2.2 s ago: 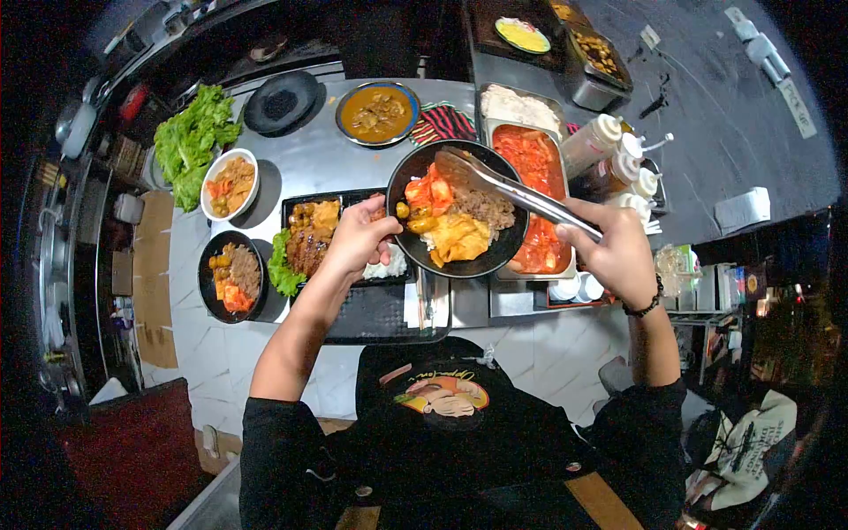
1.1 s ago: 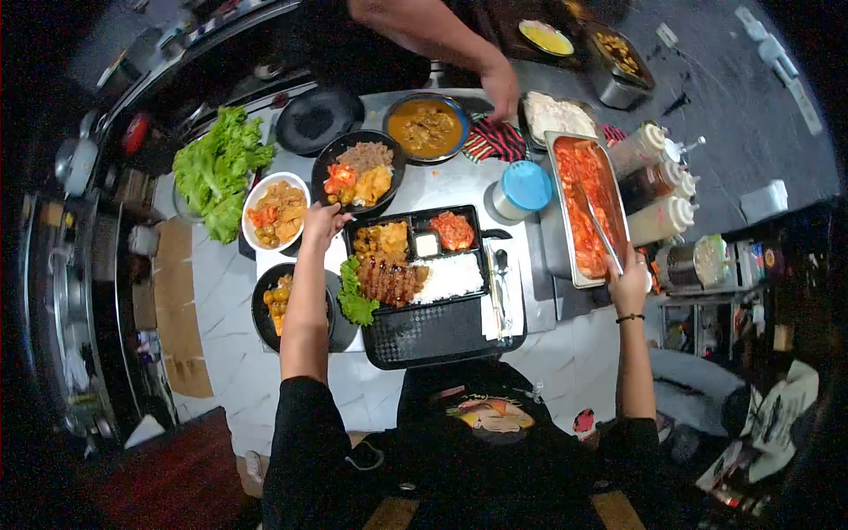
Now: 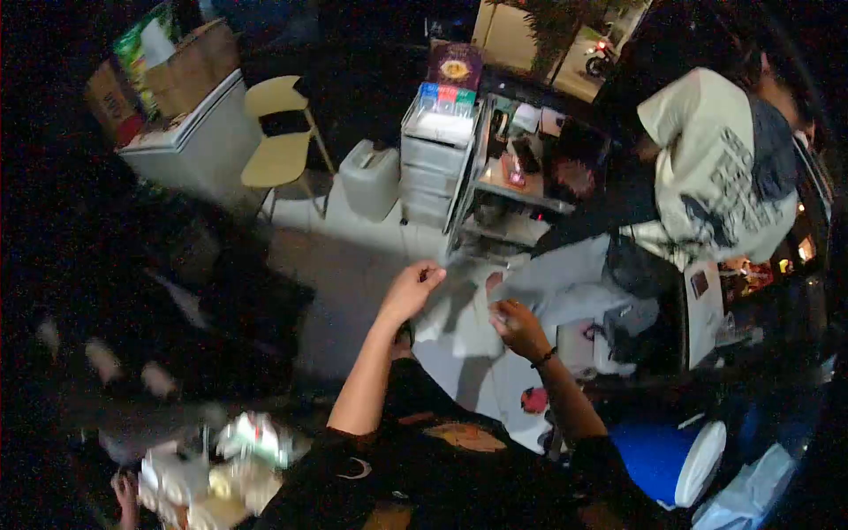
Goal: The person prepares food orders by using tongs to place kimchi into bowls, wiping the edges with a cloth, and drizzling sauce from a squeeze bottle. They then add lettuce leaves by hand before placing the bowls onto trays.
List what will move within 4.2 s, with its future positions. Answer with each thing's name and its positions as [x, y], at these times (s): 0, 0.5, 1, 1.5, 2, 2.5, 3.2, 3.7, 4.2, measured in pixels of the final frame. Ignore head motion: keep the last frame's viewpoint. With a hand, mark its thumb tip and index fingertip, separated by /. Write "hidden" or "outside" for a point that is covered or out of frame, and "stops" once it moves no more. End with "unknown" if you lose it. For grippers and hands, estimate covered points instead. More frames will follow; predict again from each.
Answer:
white paper napkin: hidden hidden [437, 123] [437, 71] [533, 152] [570, 464] outside outside outside
left hand: [442, 269]/[437, 270] [370, 224]/[369, 223] [383, 148]/[380, 149] [450, 88]/[452, 84] [526, 165]/[540, 171] [573, 462]/[560, 472] outside unknown
right hand: [496, 316]/[495, 305] [446, 110]/[446, 111] [433, 126]/[438, 121] [439, 55]/[445, 54] [525, 153]/[534, 153] [567, 465]/[572, 480] outside outside outside

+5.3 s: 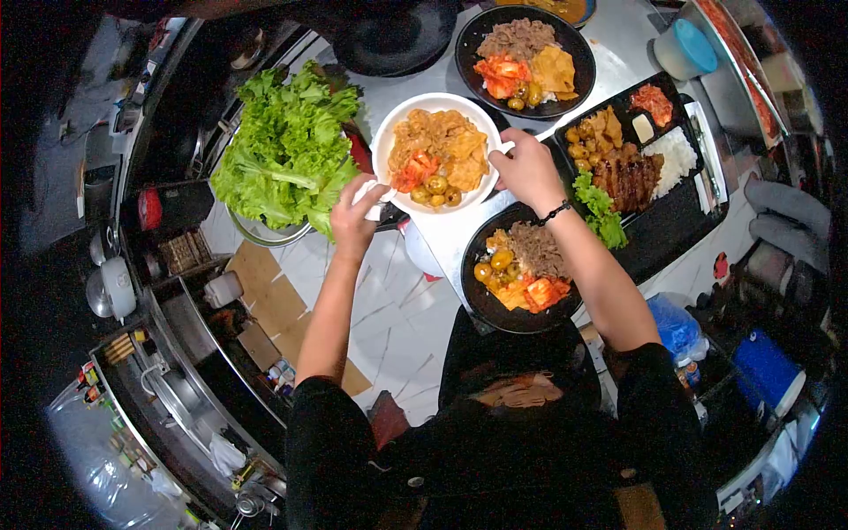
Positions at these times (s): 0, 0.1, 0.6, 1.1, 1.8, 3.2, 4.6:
white paper napkin: [371, 197] [366, 200] [362, 194] [372, 126] [515, 40] [468, 29] [463, 56]
left hand: [379, 198]/[384, 184] [376, 195]/[378, 183] [372, 191]/[367, 177] [380, 132]/[374, 115] [461, 71]/[446, 29] [462, 59]/[452, 42] [459, 65]/[432, 27]
right hand: [493, 152]/[497, 146] [493, 152]/[496, 144] [494, 155]/[494, 145] [495, 149]/[494, 140] [530, 33]/[523, 13] [475, 23]/[455, 20] [466, 55]/[464, 47]

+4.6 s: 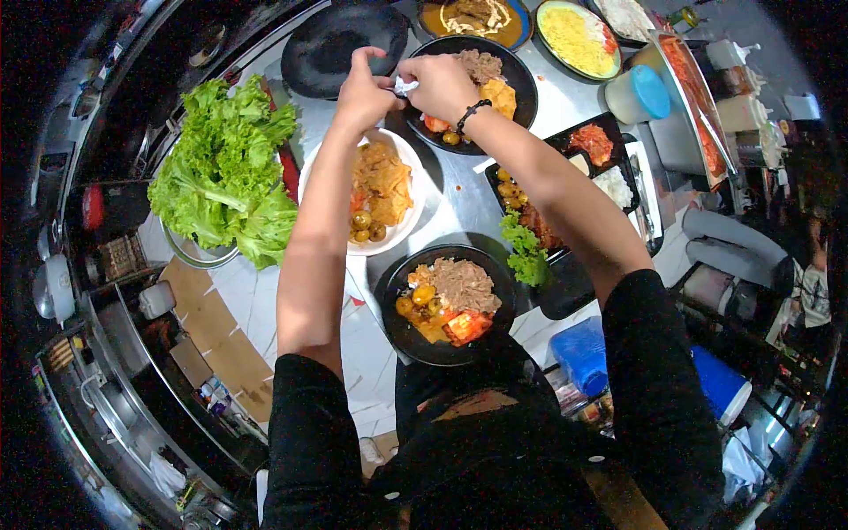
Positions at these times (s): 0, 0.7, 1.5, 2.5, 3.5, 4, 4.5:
white paper napkin: [404, 86] [564, 77] stops
large squeeze bottle of white sauce: [742, 113] [742, 113] [742, 113] hidden [506, 372] [497, 375] [529, 341]
left hand: [398, 95]/[379, 54] [326, 235]/[322, 217] [420, 372]/[399, 345] [385, 377]/[353, 378] [326, 364]/[318, 354] [322, 353]/[313, 342] [324, 355]/[315, 344]
right hand: [407, 86]/[406, 77] [567, 80]/[566, 62] [700, 285]/[716, 263] unknown

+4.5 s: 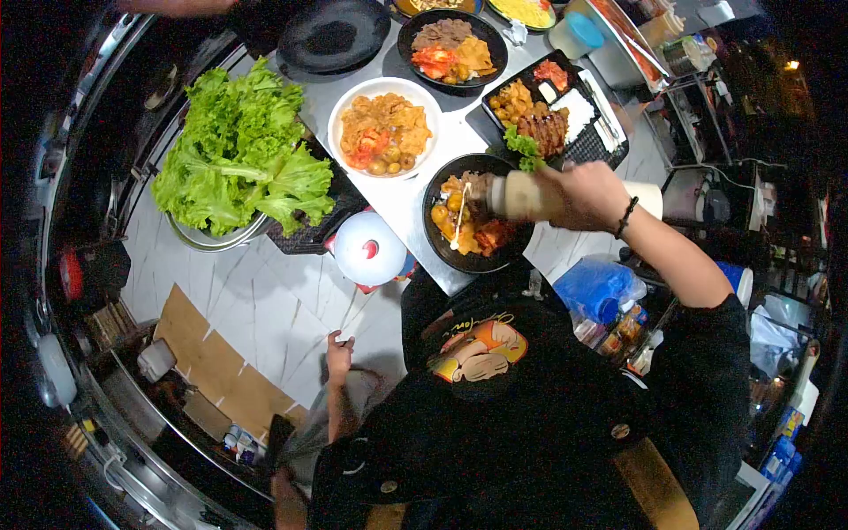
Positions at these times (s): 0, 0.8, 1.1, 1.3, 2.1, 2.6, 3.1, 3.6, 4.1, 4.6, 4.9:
large squeeze bottle of white sauce: [563, 199] [584, 204] [591, 243] [598, 216] [544, 27] [494, 3] outside outside outside [478, 53] [425, 67]
left hand: [353, 335]/[341, 329] [364, 339]/[350, 332] [366, 344]/[352, 335] [368, 345]/[353, 337] [398, 356]/[381, 354] [447, 354]/[428, 354] [446, 354]/[428, 356] [458, 354]/[439, 356] [462, 353]/[443, 355] [424, 347]/[405, 348] [426, 377]/[412, 377]
right hand: [555, 215]/[546, 171] [574, 220]/[573, 181] [584, 257]/[582, 225] [588, 230]/[592, 196] [555, 46]/[522, 12] [500, 14]/outside outside outside outside [497, 72]/[446, 56] [430, 91]/[390, 86]

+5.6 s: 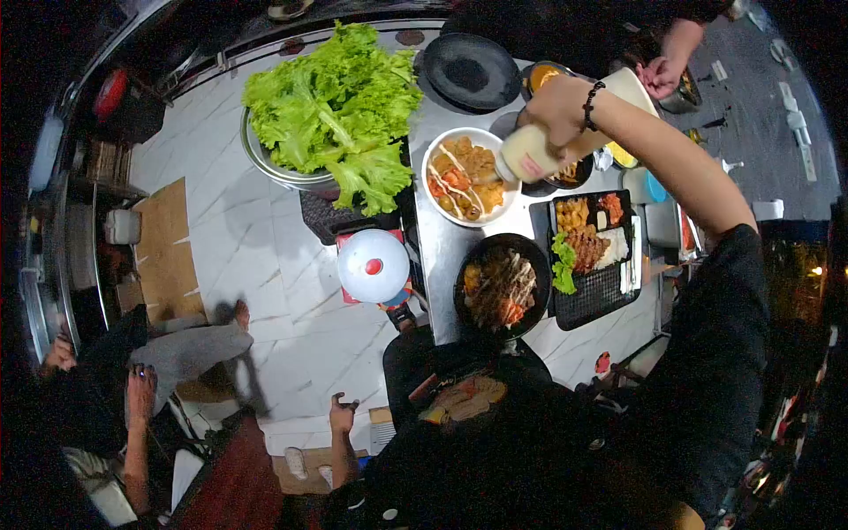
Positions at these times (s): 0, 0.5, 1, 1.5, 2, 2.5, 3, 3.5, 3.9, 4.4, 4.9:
large squeeze bottle of white sauce: [570, 127] [584, 124] [548, 124] [567, 152] [663, 280] [746, 247] [716, 222] stops
shaker jar with blue lid: [645, 185] [645, 185] [645, 185] [645, 185] [645, 185] [645, 185] [649, 186] [679, 224] [627, 125] [608, 118] [518, 128]
left hand: [357, 399]/[342, 391] [371, 402]/[355, 396] [378, 414]/[363, 407] [378, 430]/[364, 423] [413, 408]/[399, 401] [566, 370]/[554, 359] [663, 209]/[670, 165] [710, 244]/[693, 210] [593, 286]/[561, 263] [433, 363]/[412, 357] [448, 374]/[427, 369]
right hand: [566, 149]/[546, 127] [575, 144]/[558, 120] [546, 149]/[526, 118] [555, 180]/[535, 148] [660, 300]/[663, 241] [739, 236]/[755, 252] [711, 224]/[724, 224] [708, 254]/[700, 228] [634, 149]/[652, 116] [610, 146]/[620, 106] [534, 172]/[539, 117]

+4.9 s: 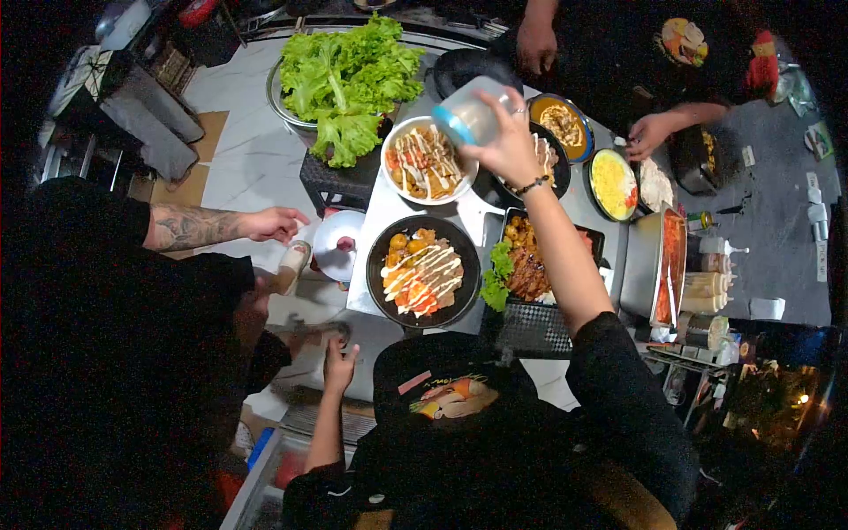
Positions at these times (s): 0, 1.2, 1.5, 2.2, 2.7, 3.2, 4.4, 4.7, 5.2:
shaker jar with blue lid: [473, 113] [640, 236] [625, 243] stops
green lettuce leaf: hidden hidden hidden [341, 81] [334, 58] [394, 65] [548, 258] [533, 206] [512, 130]
left hand: [355, 343]/[340, 332] [530, 277]/[535, 253] [554, 163]/[545, 157] [364, 109]/[351, 101] [339, 22]/[332, 26] [370, 68]/[368, 65] [543, 250]/[541, 242] [532, 202]/[523, 189] [499, 121]/[500, 105]
right hand: [467, 145]/[477, 93] [649, 243]/[649, 245] [644, 250]/[635, 245] [443, 240]/[425, 211] [454, 257]/[450, 226] [442, 127]/[456, 93] [562, 264]/[564, 254] [553, 208]/[552, 200] [525, 131]/[527, 125]

